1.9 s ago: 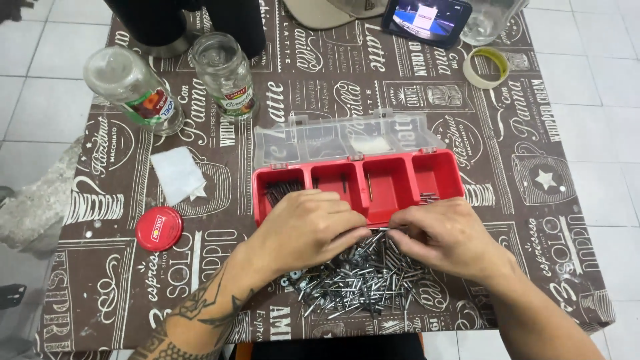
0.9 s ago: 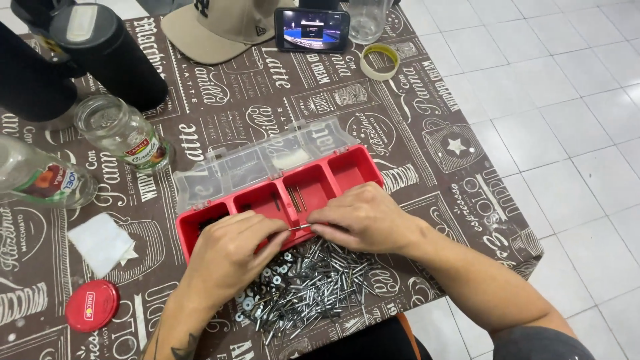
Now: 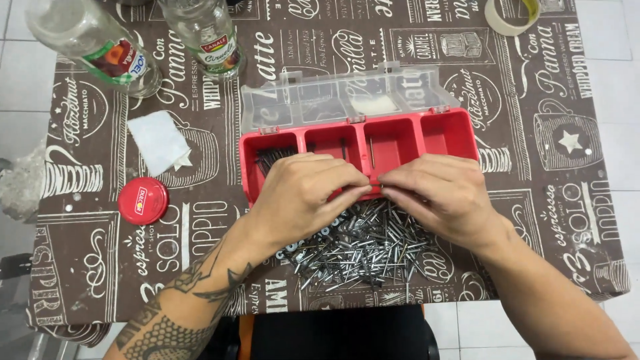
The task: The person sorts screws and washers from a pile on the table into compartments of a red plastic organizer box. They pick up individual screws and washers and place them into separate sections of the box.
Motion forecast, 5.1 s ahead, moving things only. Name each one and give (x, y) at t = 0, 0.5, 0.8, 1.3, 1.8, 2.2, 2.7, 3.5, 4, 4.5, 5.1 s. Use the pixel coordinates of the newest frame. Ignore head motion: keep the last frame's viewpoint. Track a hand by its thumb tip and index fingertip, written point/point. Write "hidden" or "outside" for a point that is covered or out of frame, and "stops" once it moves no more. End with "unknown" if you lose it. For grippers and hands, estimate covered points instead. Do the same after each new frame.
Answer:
small metal screw: hidden hidden hidden hidden hidden hidden hidden hidden hidden (378, 204) (392, 184)
left hand: (364, 187)/(365, 187) (347, 167)/(352, 162) (346, 166)/(351, 161) (288, 106)/(290, 119) (306, 121)/(298, 133) (309, 126)/(301, 134) (309, 126)/(303, 134) (313, 131)/(306, 136) (318, 137)/(316, 136) (370, 212)/(369, 200) (360, 198)/(357, 195)
right hand: (383, 185)/(378, 182) (447, 145)/(453, 142) (438, 146)/(446, 162) (451, 161)/(436, 168) (455, 152)/(434, 153) (437, 157)/(435, 157) (434, 166)/(442, 170) (395, 231)/(388, 218) (397, 217)/(411, 233) (389, 213)/(388, 207) (401, 190)/(392, 180)

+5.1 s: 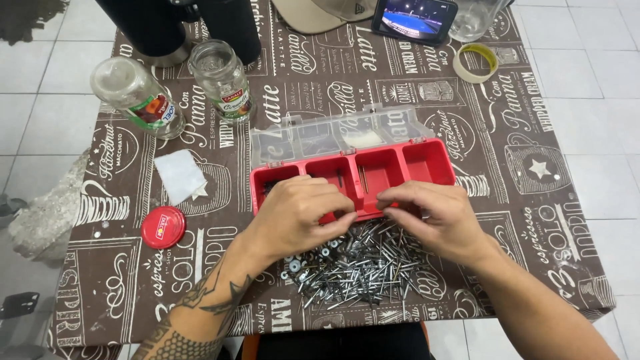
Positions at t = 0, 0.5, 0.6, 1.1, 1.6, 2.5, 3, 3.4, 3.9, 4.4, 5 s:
left hand: (353, 217)/(351, 215) (266, 123)/(265, 145) (259, 120)/(263, 144) (277, 131)/(272, 162) (283, 132)/(278, 161) (294, 139)/(276, 170) (297, 141)/(279, 172) (294, 142)/(286, 168) (294, 141)/(287, 164) (338, 209)/(339, 205) (345, 204)/(354, 201)
right hand: (388, 209)/(380, 200) (390, 199)/(383, 192) (381, 194)/(374, 187) (374, 168)/(377, 164) (362, 240)/(357, 230) (342, 235)/(338, 225) (329, 243)/(348, 249) (337, 250)/(339, 251) (343, 252)/(343, 252) (373, 195)/(369, 187) (355, 206)/(347, 198)

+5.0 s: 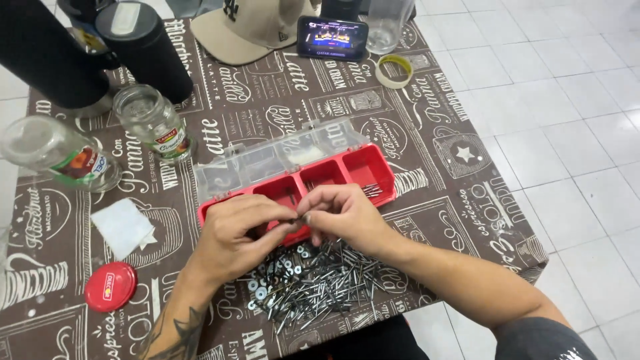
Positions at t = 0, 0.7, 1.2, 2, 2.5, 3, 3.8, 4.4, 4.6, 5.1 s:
short black screw: (299, 220) (291, 219) hidden hidden hidden hidden (273, 206) stops
left hand: (294, 222)/(301, 217) (289, 218)/(300, 210) (238, 180)/(244, 185) (243, 182)/(246, 189) (248, 183)/(249, 190) (246, 184)/(248, 188) (247, 181)/(249, 183) (247, 182)/(250, 182) (247, 182)/(250, 181) (246, 181)/(249, 187)
right hand: (306, 221)/(297, 215) (294, 236)/(287, 236) (306, 219)/(299, 214) (301, 226)/(291, 226) (295, 233)/(284, 230) (292, 225)/(277, 226) (313, 251)/(303, 242) (316, 260)/(310, 254) (313, 257)/(328, 254) (312, 261)/(321, 254)

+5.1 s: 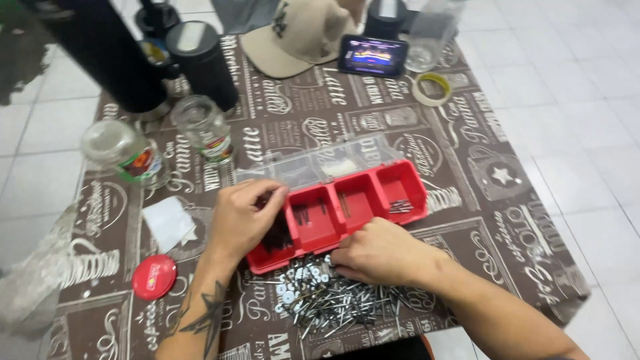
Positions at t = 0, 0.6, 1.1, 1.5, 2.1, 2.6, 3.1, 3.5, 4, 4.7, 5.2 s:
short black screw: hidden (332, 235) (331, 221) (324, 223) (325, 228) (332, 224) hidden hidden hidden hidden (316, 211)
left hand: (283, 189)/(286, 194) (314, 216)/(317, 214) (325, 225)/(326, 220) (316, 225)/(321, 224) (320, 224)/(320, 227) (278, 191)/(283, 188) (274, 187)/(272, 185) (276, 187)/(276, 184) stops
right hand: (340, 271)/(348, 264) (336, 240)/(329, 234) (339, 225)/(334, 216) (332, 238)/(328, 228) (321, 237)/(319, 237) (341, 227)/(334, 222) (316, 222)/(322, 222) (328, 223)/(322, 219) (324, 259)/(311, 233) (317, 257)/(307, 223) (333, 242)/(331, 231)

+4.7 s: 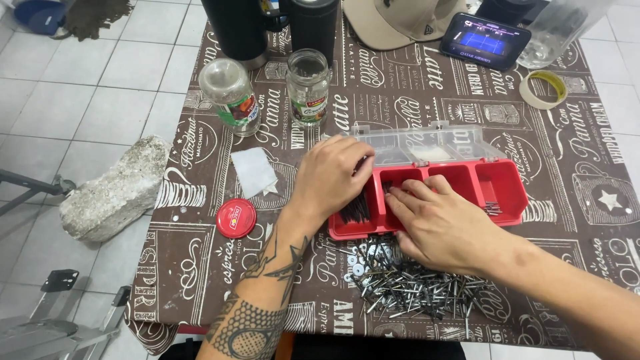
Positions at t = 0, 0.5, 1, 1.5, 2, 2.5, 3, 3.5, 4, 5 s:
long brass-colored screw: hidden hidden hidden hidden (425, 203) (422, 204) (453, 170) (450, 185) (440, 185) hidden
left hand: (375, 158)/(374, 157) (373, 158)/(374, 159) (374, 158)/(376, 156) (379, 161)/(381, 157) (416, 198)/(429, 193) (412, 193)/(419, 192) (399, 176)/(401, 174) stops
right hand: (402, 236)/(392, 201) (430, 225)/(430, 213) (388, 275)/(386, 261) (381, 276)/(380, 270) (433, 223)/(431, 221) (426, 228)/(423, 226) (455, 200)/(446, 183) (445, 209)/(450, 204) (438, 212)/(442, 196) (466, 205)/(441, 179)

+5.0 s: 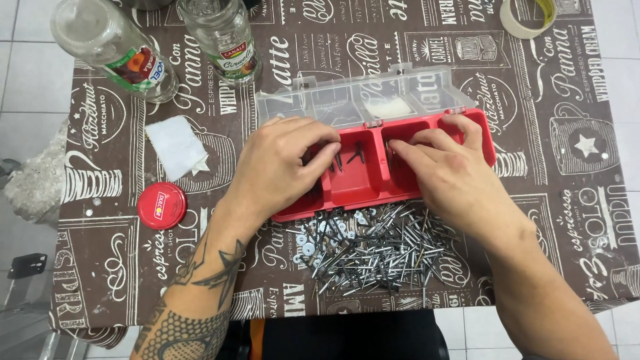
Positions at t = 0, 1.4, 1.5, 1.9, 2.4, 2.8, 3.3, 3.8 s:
left hand: (338, 147)/(340, 142) (338, 150)/(341, 142) (338, 149)/(341, 143) (338, 149)/(340, 143) (337, 150)/(340, 143) (338, 150)/(340, 142) (335, 143)/(341, 142) (207, 90)/(277, 158)
right hand: (424, 170)/(394, 142) (422, 174)/(391, 154) (422, 173)/(391, 156) (420, 176)/(391, 154) (405, 165)/(392, 151) (400, 163)/(397, 151) (393, 159)/(395, 157) (416, 163)/(433, 185)

